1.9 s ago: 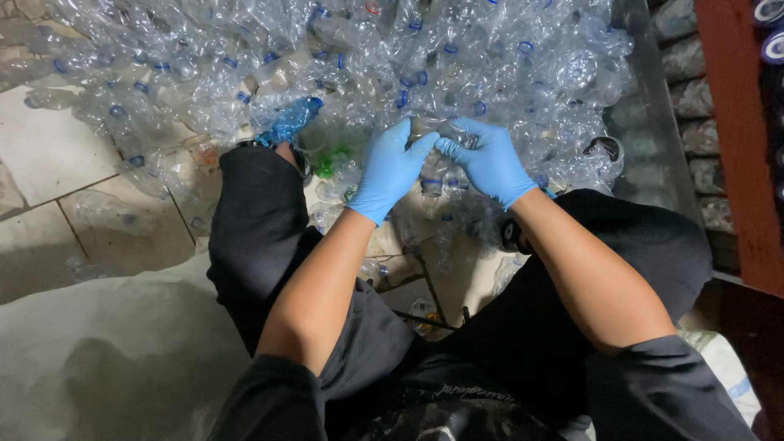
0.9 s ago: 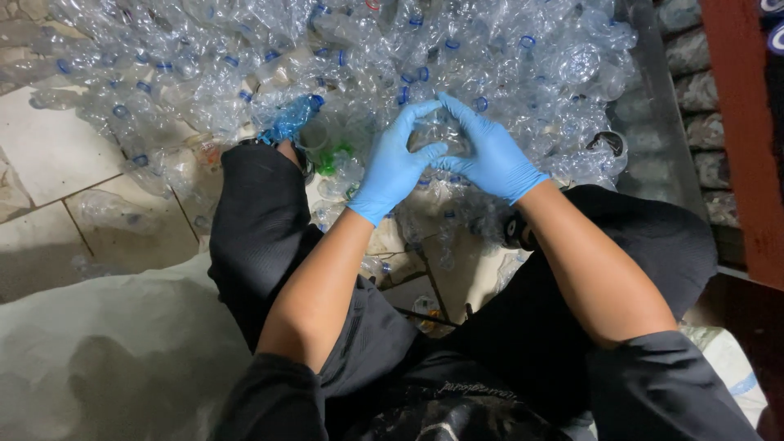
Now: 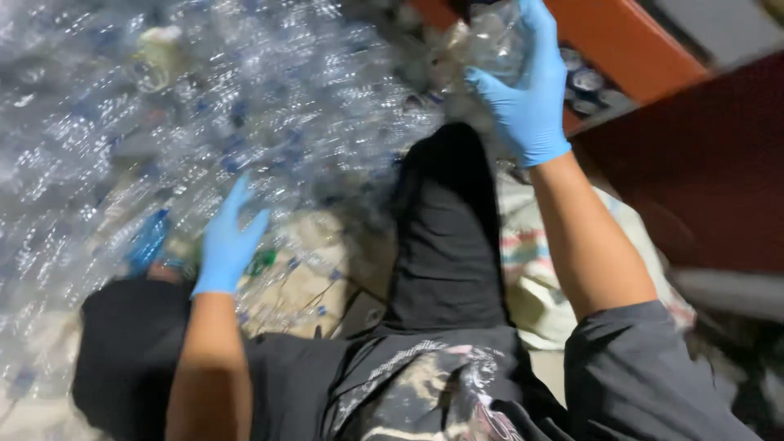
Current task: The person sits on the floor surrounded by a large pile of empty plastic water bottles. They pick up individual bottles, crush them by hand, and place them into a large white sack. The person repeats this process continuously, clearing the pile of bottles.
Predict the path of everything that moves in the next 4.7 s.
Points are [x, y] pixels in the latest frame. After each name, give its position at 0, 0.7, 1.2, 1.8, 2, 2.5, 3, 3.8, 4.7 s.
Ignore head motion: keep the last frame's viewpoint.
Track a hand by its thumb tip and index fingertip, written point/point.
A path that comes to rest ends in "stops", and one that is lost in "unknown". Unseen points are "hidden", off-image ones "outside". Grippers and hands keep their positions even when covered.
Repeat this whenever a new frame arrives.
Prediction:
clear plastic bottle: [488, 47] [587, 262] hidden hidden hidden hidden hidden hidden hidden
left hand: [265, 213]/[244, 172] [251, 260]/[237, 234] [277, 257]/[265, 225] [244, 190]/[235, 173] [257, 182]/[248, 170] [240, 189]/[222, 177] [252, 215]/[235, 210] [239, 176]/[219, 152] [318, 177]/[300, 152]
right hand: [470, 68]/outside [594, 269]/[618, 242] [601, 230]/[616, 197] [344, 76]/[339, 48] [274, 89]/[263, 65] [136, 80]/[117, 50] [151, 160]/[130, 125] [257, 119]/[262, 92] [269, 101]/[280, 102]

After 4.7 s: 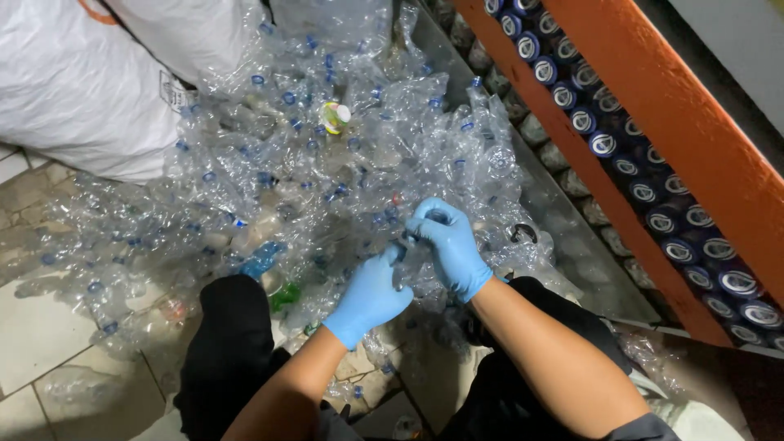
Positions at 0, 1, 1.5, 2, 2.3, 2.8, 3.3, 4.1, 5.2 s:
clear plastic bottle: [414, 255] [417, 322] [659, 332] outside outside outside outside hidden hidden
white woven sack with red and blue stripes: [680, 416] [680, 416] [680, 416] [680, 416] [680, 416] [680, 416] outside outside outside
left hand: [413, 292]/[406, 258] [426, 385]/[431, 359] [396, 335]/[393, 297] [350, 321]/[342, 300] [355, 336]/[347, 319] [348, 331]/[343, 319] [376, 339]/[380, 306] outside outside
right hand: [402, 222]/[411, 227] [409, 320]/[410, 306] [779, 329]/[781, 335] outside outside outside outside outside outside

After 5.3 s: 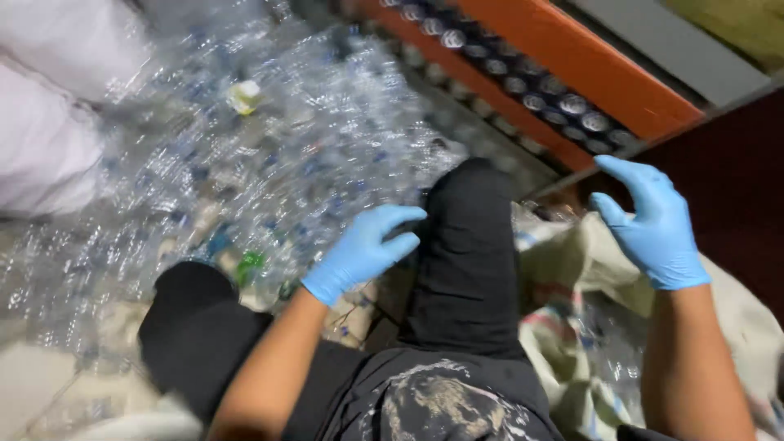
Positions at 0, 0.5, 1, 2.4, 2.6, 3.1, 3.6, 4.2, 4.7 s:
clear plastic bottle: hidden hidden [351, 155] [279, 281] [289, 298] [305, 281] [313, 255] [320, 306] [305, 274]
left hand: [414, 238]/[425, 214] [324, 243]/[321, 231] [321, 233]/[315, 220] [277, 262]/[251, 235] [282, 304]/[272, 278] [294, 254]/[298, 258] [298, 226]/[299, 228] [307, 300]/[305, 291] [293, 249]/[304, 251]
right hand: [599, 197]/[604, 161] [366, 163]/[366, 154] [356, 156]/[354, 146] [297, 324]/[270, 245] [321, 295]/[287, 293] [342, 311]/[304, 300] [320, 265]/[307, 236] [358, 317]/[330, 323] [319, 299]/[322, 268]

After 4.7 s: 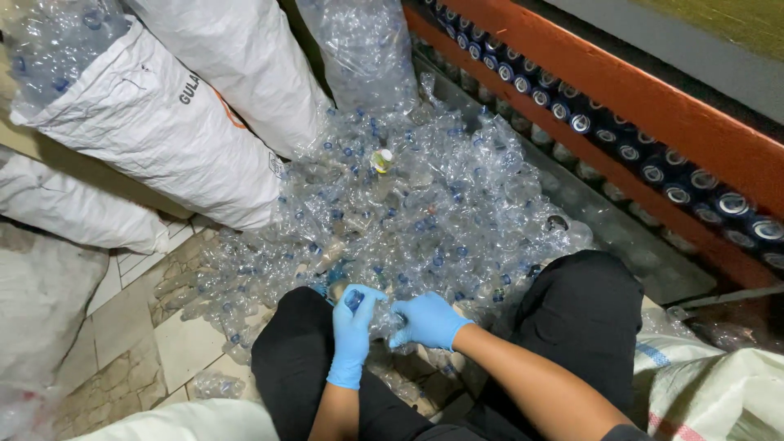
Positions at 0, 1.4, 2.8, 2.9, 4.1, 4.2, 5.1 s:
clear plastic bottle: [382, 318] [573, 257] hidden hidden hidden hidden hidden
clear plastic bottle: hidden hidden hidden hidden hidden [470, 246] [412, 284]
left hand: [374, 293]/[383, 297] [421, 320]/[422, 313] [369, 278]/[369, 278] [371, 292]/[368, 291] [383, 258]/[378, 238] [389, 269]/[381, 239] [432, 299]/[443, 311]
right hand: [390, 346]/[401, 317] [615, 279]/[616, 249] [539, 254]/[537, 243] [509, 253]/[511, 245] [490, 219]/[497, 218] [466, 236]/[473, 229] [411, 267]/[366, 261]

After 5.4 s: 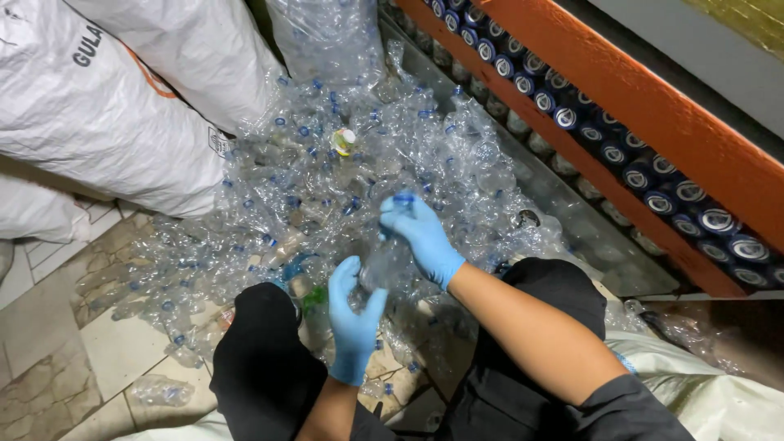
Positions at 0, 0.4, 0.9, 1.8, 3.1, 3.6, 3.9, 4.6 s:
clear plastic bottle: [388, 247] [383, 269] [392, 348] [389, 257] [516, 227] outside outside hidden
left hand: [380, 290]/[356, 256] [388, 291]/[385, 306] [418, 376]/[433, 359] [406, 299]/[396, 298] [404, 345]/[402, 336] [422, 369]/[426, 359] [420, 377]/[422, 368] [316, 301]/[317, 288]
right hand: [379, 221]/[382, 212] [377, 264]/[369, 249] [403, 334]/[386, 335] [377, 252]/[369, 240] [500, 196]/[498, 184] outside outside [564, 269]/[556, 247]

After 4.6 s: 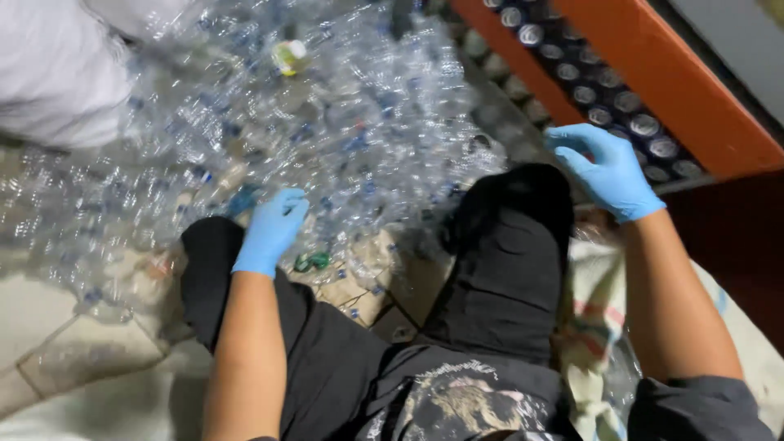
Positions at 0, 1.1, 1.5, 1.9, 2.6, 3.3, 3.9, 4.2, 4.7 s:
clear plastic bottle: hidden hidden [357, 179] [363, 198] [364, 226] [350, 199] [350, 206] [374, 187] [666, 242]
left hand: [306, 206]/[303, 195] [338, 201]/[318, 144] [362, 216]/[341, 189] [372, 221]/[375, 197] [367, 247]/[365, 207] [350, 213]/[350, 207] [357, 218]/[345, 202] [326, 189]/[326, 197] [341, 250]/[332, 251]
right hand: [554, 150]/[548, 131] [383, 158]/[383, 159] [379, 158]/[363, 131] [381, 203]/[376, 179] [386, 240]/[371, 222] [372, 185]/[367, 177] [373, 217]/[370, 196] [394, 192]/[390, 163] [674, 274]/[688, 239]

